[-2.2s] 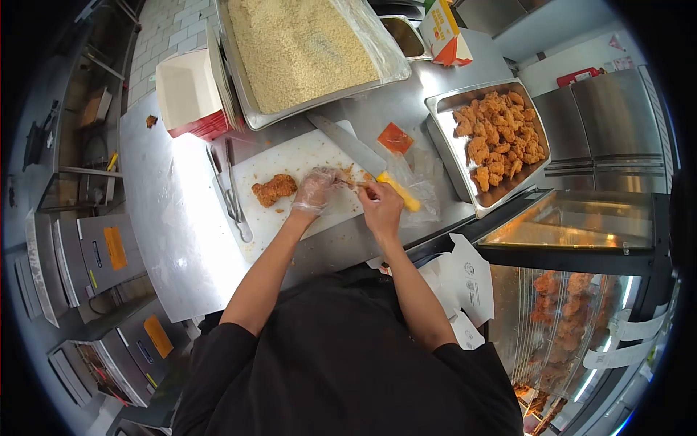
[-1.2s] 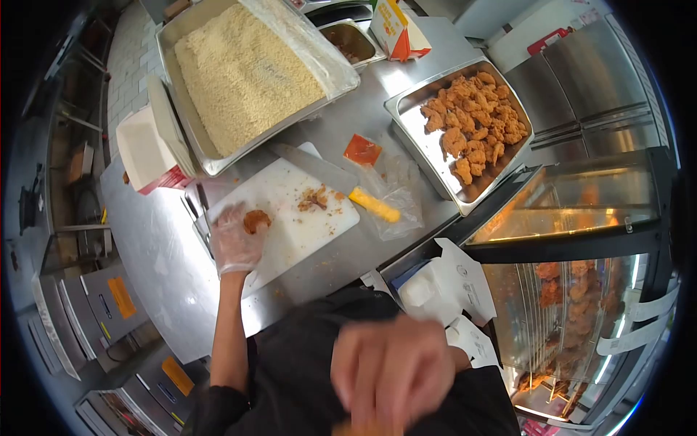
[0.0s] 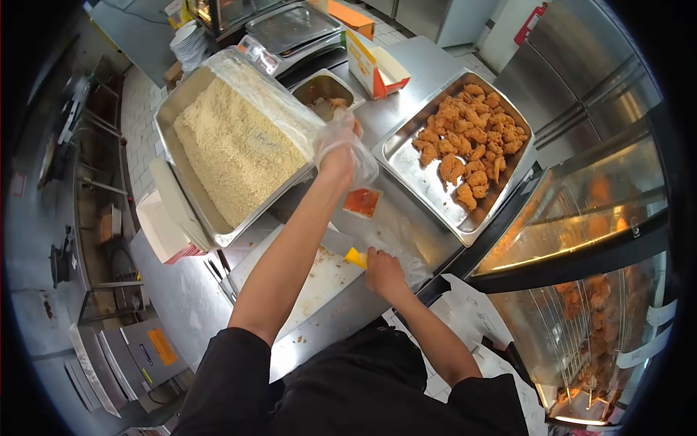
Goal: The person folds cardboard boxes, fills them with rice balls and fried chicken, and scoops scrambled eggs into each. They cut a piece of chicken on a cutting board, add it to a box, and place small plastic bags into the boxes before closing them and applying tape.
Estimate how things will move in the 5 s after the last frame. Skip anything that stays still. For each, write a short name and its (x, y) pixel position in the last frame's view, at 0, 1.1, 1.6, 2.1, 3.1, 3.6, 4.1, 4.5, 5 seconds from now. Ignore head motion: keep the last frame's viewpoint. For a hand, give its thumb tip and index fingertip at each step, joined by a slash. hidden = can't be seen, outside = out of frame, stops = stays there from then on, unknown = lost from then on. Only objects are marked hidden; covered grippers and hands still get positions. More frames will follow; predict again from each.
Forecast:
yellow-handled knife: (341, 246) (333, 238) (313, 287) (299, 285) (278, 282) (281, 286) (344, 280) (339, 284) (339, 284)
fried chicken piece: hidden (289, 281) (300, 276) (302, 271) (300, 267) (300, 266) (300, 261) (442, 329) (451, 345)
left hand: (360, 124)/(361, 126) (286, 296)/(272, 282) (283, 287)/(278, 287) (282, 288)/(280, 286) (274, 293)/(272, 296) (278, 293)/(269, 295) (305, 270)/(303, 266) (454, 355)/(452, 345) (481, 360)/(482, 343)
right hand: (374, 271)/(375, 258) (362, 266)/(363, 252) (349, 315)/(355, 304) (329, 310)/(332, 288) (307, 304)/(309, 287) (310, 305)/(311, 293) (344, 312)/(359, 295) (385, 395)/(394, 383) (495, 416)/(495, 408)

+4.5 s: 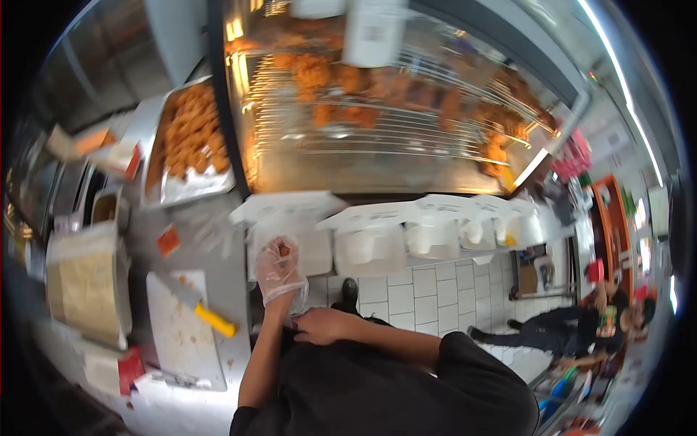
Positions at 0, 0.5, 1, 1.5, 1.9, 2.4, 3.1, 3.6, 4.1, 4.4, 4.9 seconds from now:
fried chicken piece: (283, 250) (312, 249) stops
fried chicken piece: hidden hidden hidden hidden hidden hidden hidden hidden hidden (455, 76) (176, 335)
sliding glass door: (327, 114) (327, 114) (320, 95) (429, 111) (480, 129) (492, 127) (492, 127) (492, 127) (492, 127) (492, 127) hidden
left hand: (285, 253)/(279, 249) (293, 231)/(272, 221) (225, 257)/(215, 250) (217, 252)/(210, 244) (238, 255)/(231, 248) (253, 250)/(245, 245) (282, 220)/(272, 208) (418, 48)/(419, 42) (405, 27)/(397, 19) (470, 95)/(454, 68) (187, 330)/(174, 332)
right hand: (301, 337)/(300, 322) (397, 248)/(388, 244) (246, 143)/(238, 132) (365, 131)/(366, 121) (441, 138)/(443, 132) (324, 158)/(322, 153) (398, 151)/(404, 145) (439, 222)/(448, 220) (454, 246)/(463, 238) (440, 240)/(447, 231) (262, 318)/(257, 308)

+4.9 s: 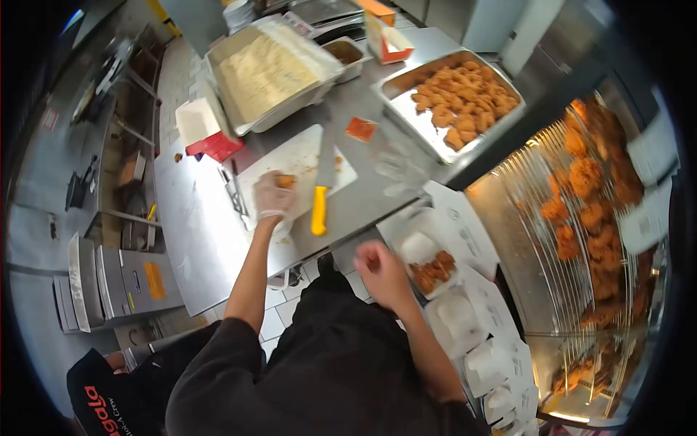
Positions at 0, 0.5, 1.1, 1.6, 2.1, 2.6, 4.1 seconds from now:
yellow-handled knife: (323, 177) (334, 185) (319, 181) (356, 190) (352, 188) (336, 185) (354, 182)
fried chicken piece: (284, 181) (301, 173) (307, 170) (313, 168) (318, 171) (314, 172) (317, 162)
left hand: (296, 190)/(285, 177) (285, 181)/(281, 171) (296, 183)/(293, 179) (310, 188)/(314, 160) (321, 188)/(312, 157) (313, 189)/(303, 163) (315, 173)/(305, 153)
right hand: (360, 262)/(367, 252) (326, 206)/(342, 199) (326, 202)/(333, 193) (351, 210)/(361, 207) (348, 208)/(359, 204) (338, 204)/(348, 202) (342, 204)/(354, 197)

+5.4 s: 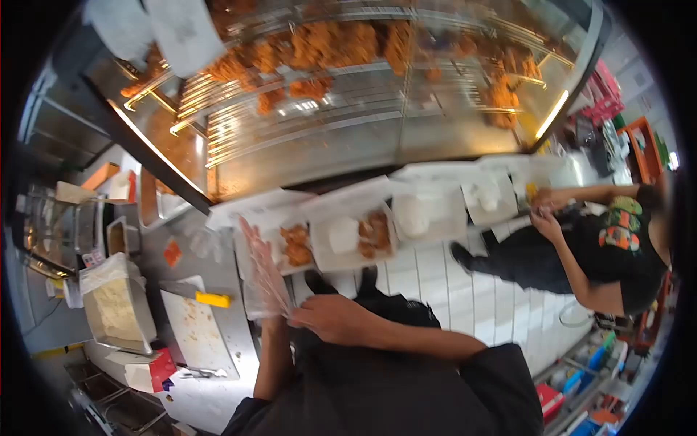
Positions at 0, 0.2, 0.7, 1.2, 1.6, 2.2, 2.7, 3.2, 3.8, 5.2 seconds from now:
yellow-handled knife: (193, 294) (193, 294) (193, 294) (193, 294) (193, 294) (186, 301) (190, 312) (188, 316) (192, 316) (185, 293)
fried chicken piece: hidden hidden hidden (259, 16) (238, 267) (204, 316) (206, 307) (207, 306) (206, 301) (193, 312)
left hand: (249, 240)/(243, 222) (250, 143)/(236, 120) (222, 26)/(192, 28) (263, 18)/outside (217, 293)/(224, 280) (193, 333)/(184, 338) (193, 331)/(187, 332) (198, 331)/(188, 331) (198, 330)/(191, 331) (185, 312)/(182, 312)
right hand: (302, 327)/(300, 317) (328, 308)/(326, 285) (417, 282)/(418, 269) (424, 263)/(425, 253) (323, 296)/(320, 286) (214, 304)/(203, 293) (206, 305)/(203, 296) (201, 313)/(197, 302) (207, 317)/(202, 308) (205, 310)/(201, 296)

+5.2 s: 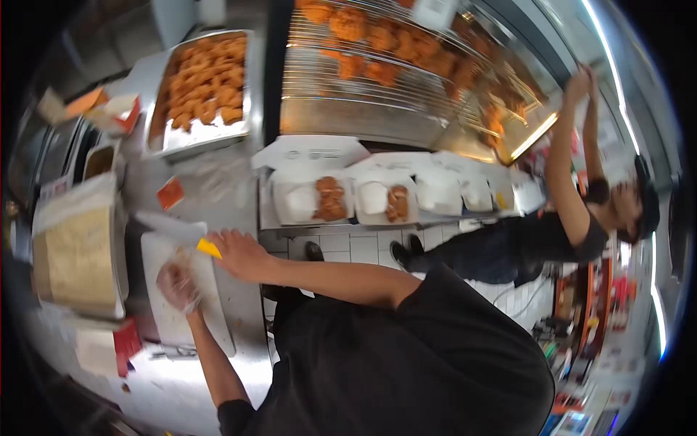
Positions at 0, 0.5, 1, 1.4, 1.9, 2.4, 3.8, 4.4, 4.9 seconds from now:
yellow-handled knife: (191, 238) (194, 239) (194, 239) (194, 239) (194, 239) (187, 247) (191, 271) (179, 279) (188, 285)
fried chicken piece: (176, 272) (437, 190) (443, 193) stops
fried chicken piece: hidden hidden hidden outside (254, 255) (175, 279) (182, 273) stops
left hand: (177, 266)/(172, 266) (456, 192)/(451, 189) (454, 37)/(457, 23) (436, 3)/outside (261, 275)/(249, 270) (181, 291)/(170, 288) (188, 284)/(181, 286) (182, 296)/(177, 296) (184, 297)/(177, 295)
right hand: (225, 256)/(222, 237) (419, 267)/(420, 265) (442, 249)/(441, 248) (437, 244)/(435, 243) (356, 260)/(352, 254) (224, 255)/(219, 240) (224, 277)/(216, 257) (211, 281)/(209, 266) (219, 284)/(216, 269)

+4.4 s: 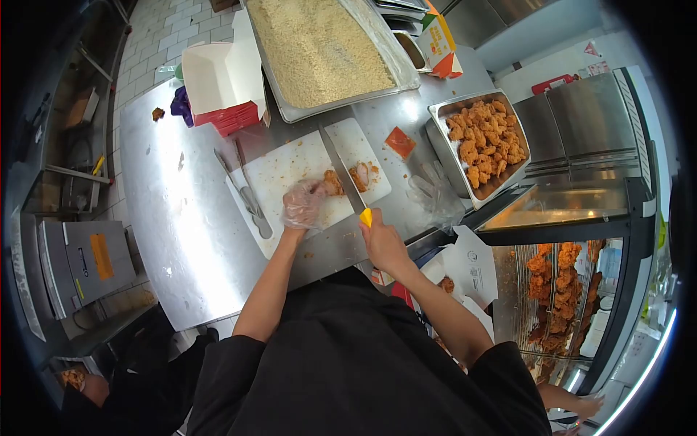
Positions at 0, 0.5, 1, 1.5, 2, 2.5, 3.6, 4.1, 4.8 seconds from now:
yellow-handled knife: (352, 190) (343, 199) (342, 199) (388, 182) stops
fried chicken piece: (344, 181) (345, 180) (354, 178) (342, 164) (461, 383) (465, 376) (459, 394) stops
fried chicken piece: hidden hidden hidden hidden hidden hidden hidden (559, 321) (358, 247)
left hand: (321, 188)/(316, 182) (317, 189)/(315, 179) (330, 192)/(329, 174) (359, 172)/(359, 162) (463, 390)/(462, 386) (478, 382)/(475, 379) (599, 281)/(604, 271) (557, 324)/(567, 316) (359, 250)/(356, 236)
right hand: (361, 226)/(373, 219) (357, 234)/(368, 225) (361, 239)/(370, 228) (381, 221)/(391, 216) (428, 386)/(428, 385) (461, 378)/(466, 383) (440, 402)/(441, 401) (431, 389)/(432, 386) (357, 316)/(358, 313)

